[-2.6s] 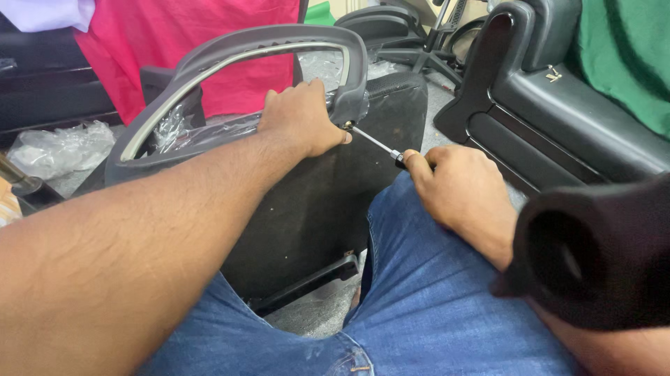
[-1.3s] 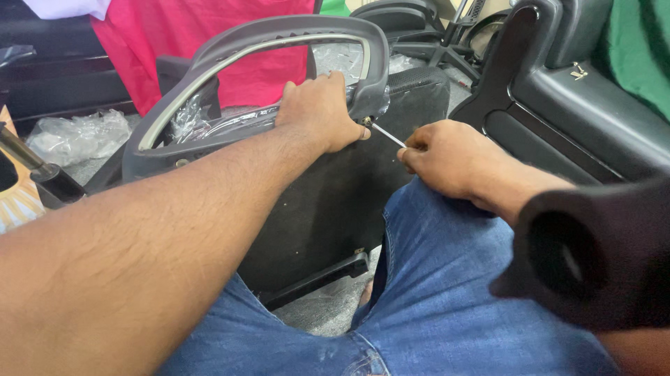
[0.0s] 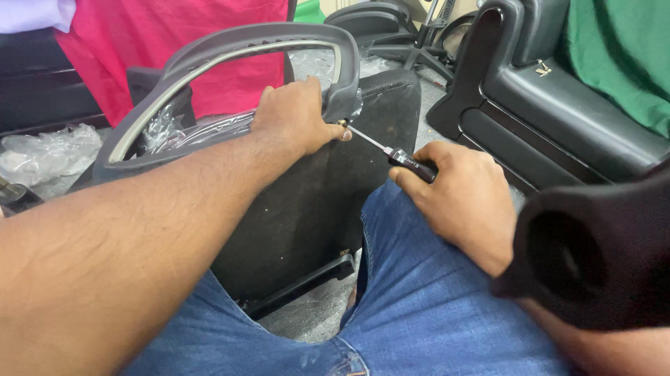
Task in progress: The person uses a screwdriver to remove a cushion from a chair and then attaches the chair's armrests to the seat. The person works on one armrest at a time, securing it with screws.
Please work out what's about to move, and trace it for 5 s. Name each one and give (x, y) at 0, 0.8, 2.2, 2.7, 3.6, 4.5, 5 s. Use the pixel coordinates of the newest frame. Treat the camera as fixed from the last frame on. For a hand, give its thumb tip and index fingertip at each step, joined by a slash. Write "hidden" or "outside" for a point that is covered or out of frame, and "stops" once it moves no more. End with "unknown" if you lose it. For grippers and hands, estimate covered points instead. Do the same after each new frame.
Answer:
gray loop armrest: (230, 146) (234, 142) (231, 140) (229, 140) (228, 137) (230, 132) (233, 131)
right hand: (400, 176)/(419, 168) (398, 172)/(425, 165) (397, 168)/(413, 173) (405, 155)/(411, 165) (396, 157)/(413, 170) (391, 167)/(413, 162) (393, 155)/(416, 168)

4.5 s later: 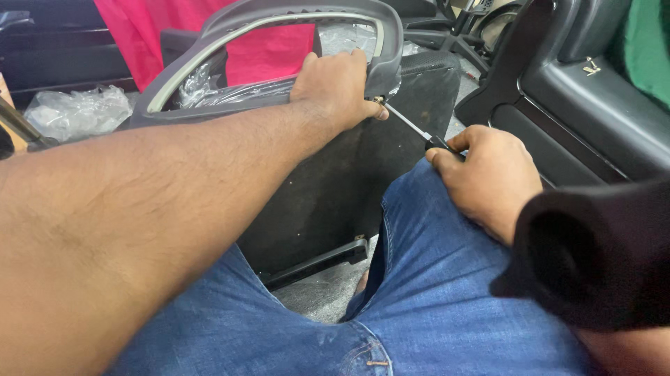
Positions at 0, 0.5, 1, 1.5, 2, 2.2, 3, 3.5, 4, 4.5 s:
black-handled screwdriver: (434, 142) (433, 140) (430, 142) (441, 142) (440, 147) (440, 147) (449, 132) (444, 137) (447, 135) (439, 138)
right hand: (431, 155)/(452, 152) (434, 143)/(454, 158) (423, 153)/(451, 163) (444, 162)/(464, 149) (447, 149)/(456, 163) (443, 153)/(462, 168) (454, 137)/(465, 151) (464, 126)/(452, 151) (444, 145)/(464, 123) (430, 148)/(457, 153)

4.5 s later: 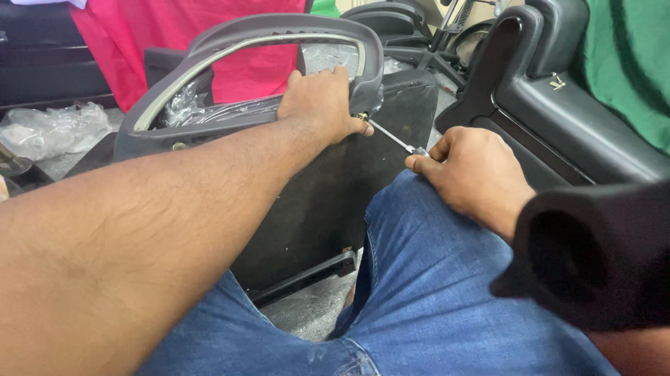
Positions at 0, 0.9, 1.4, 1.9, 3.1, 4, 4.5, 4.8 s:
right hand: (408, 162)/(434, 167) (419, 176)/(443, 162) (406, 173)/(433, 158) (418, 167)/(436, 171) (428, 166)/(449, 166) (422, 152)/(414, 163) (414, 147)/(420, 181) (425, 159)/(447, 139)

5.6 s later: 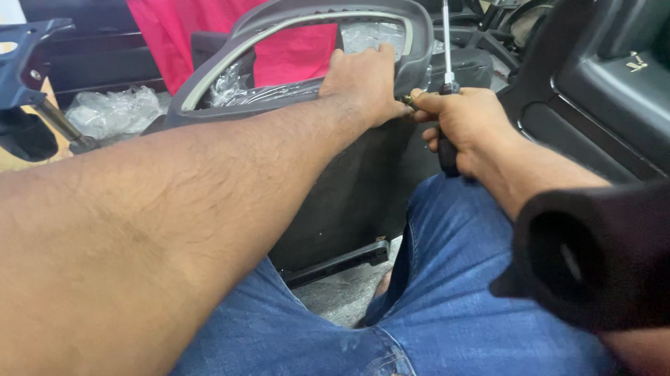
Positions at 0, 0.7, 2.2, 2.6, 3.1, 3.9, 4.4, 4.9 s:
black-handled screwdriver: (450, 89) (439, 91) (423, 95) (436, 104) (417, 92) (440, 90) (450, 95) (445, 92)
gray loop armrest: (295, 102) (303, 94) (301, 85) stops
left hand: (409, 114)/(382, 63) (398, 108)/(386, 70) (388, 102)/(386, 73) (390, 104)/(385, 74) (387, 104)/(384, 70) (399, 98)/(384, 68) stops
right hand: (415, 95)/(421, 104) (408, 96)/(411, 103) (402, 98)/(425, 93) (413, 90)/(400, 109) (401, 99)/(420, 100) (406, 94)/(411, 96) (415, 89)/(413, 94) (409, 91)/(413, 92)

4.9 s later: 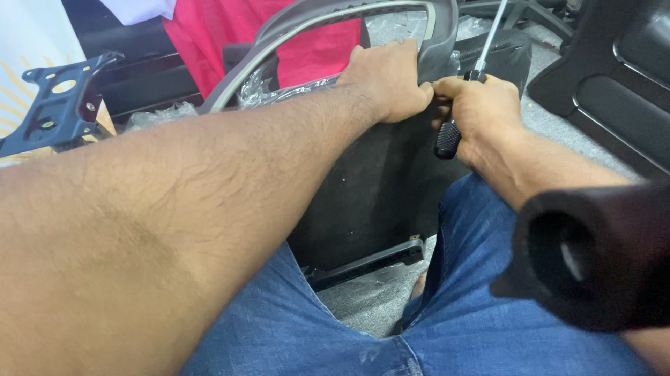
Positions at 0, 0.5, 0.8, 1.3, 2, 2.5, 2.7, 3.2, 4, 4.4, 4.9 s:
black-handled screwdriver: (475, 77) (476, 80) (482, 88) (474, 94) (473, 84) (463, 90) (465, 89) (475, 88) (503, 88) outside outside
black seat cushion: (381, 172) (381, 172) (381, 172) (381, 172) (381, 172) (381, 172) (381, 172) (381, 172) (381, 172) (381, 172) (389, 146)
gray loop armrest: (321, 89) (321, 89) (325, 95) (330, 84) (329, 84) (326, 87) (325, 91) (327, 81) (323, 86) (318, 84) (313, 62)
gray loop armrest: (367, 264) (367, 264) (367, 264) (367, 264) (367, 264) (367, 264) (367, 264) (367, 264) (367, 264) (367, 264) (387, 250)
brass screw: (432, 85) (435, 84) (442, 92) (442, 94) (451, 84) (442, 88) (445, 89) (452, 91) (463, 95) outside hidden
left hand: (427, 88)/(406, 56) (426, 88)/(406, 58) (436, 88)/(406, 56) (435, 90)/(410, 58) (433, 93)/(419, 52) (439, 90)/(417, 56) (438, 87)/(418, 56) (438, 90)/(415, 51) (430, 83)/(412, 57) (434, 75)/(409, 41) (424, 63)/(394, 30)
right hand: (435, 82)/(439, 83) (438, 86)/(436, 86) (445, 93)/(435, 93) (440, 99)/(437, 101) (442, 91)/(438, 92) (441, 99)/(441, 89) (439, 98)/(440, 90) (447, 96)/(447, 90) (473, 82)/(470, 83) outside outside

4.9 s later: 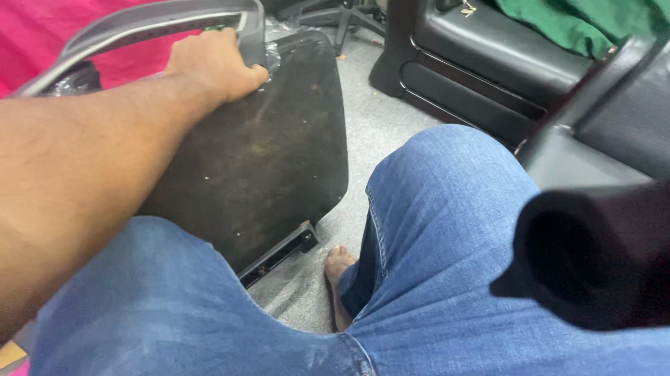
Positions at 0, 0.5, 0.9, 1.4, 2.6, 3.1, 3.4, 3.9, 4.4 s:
black-handled screwdriver: (583, 182) (632, 227) (668, 259) (594, 201) (259, 148) (262, 139) (264, 116) (260, 106) (210, 145)
black seat cushion: (246, 157) (257, 128) (257, 86) (257, 86) (257, 86) (257, 86) (201, 184) (233, 166) (246, 154)
gray loop armrest: (141, 84) (138, 97) hidden hidden (93, 154) (102, 152) (156, 92) (167, 78) (69, 178)
gray loop armrest: (277, 258) (284, 228) (319, 221) hidden (263, 254) (246, 272) (235, 273) (226, 278) (225, 293)
left hand: (262, 74)/(227, 45) (269, 90)/(259, 29) (515, 124)/(522, 98) (491, 85)/(489, 67) (209, 86)/(137, 37) outside (107, 165)/outside (173, 161)/(132, 124) (217, 147)/(194, 127)
right hand: (573, 266)/(573, 274) (576, 308)/(576, 314) (569, 327)/(571, 332) (550, 213)/(550, 212) (231, 127)/(220, 123) (233, 115)/(225, 104) (246, 88)/(253, 98) (229, 87)/(231, 93) (169, 160)/(166, 160)

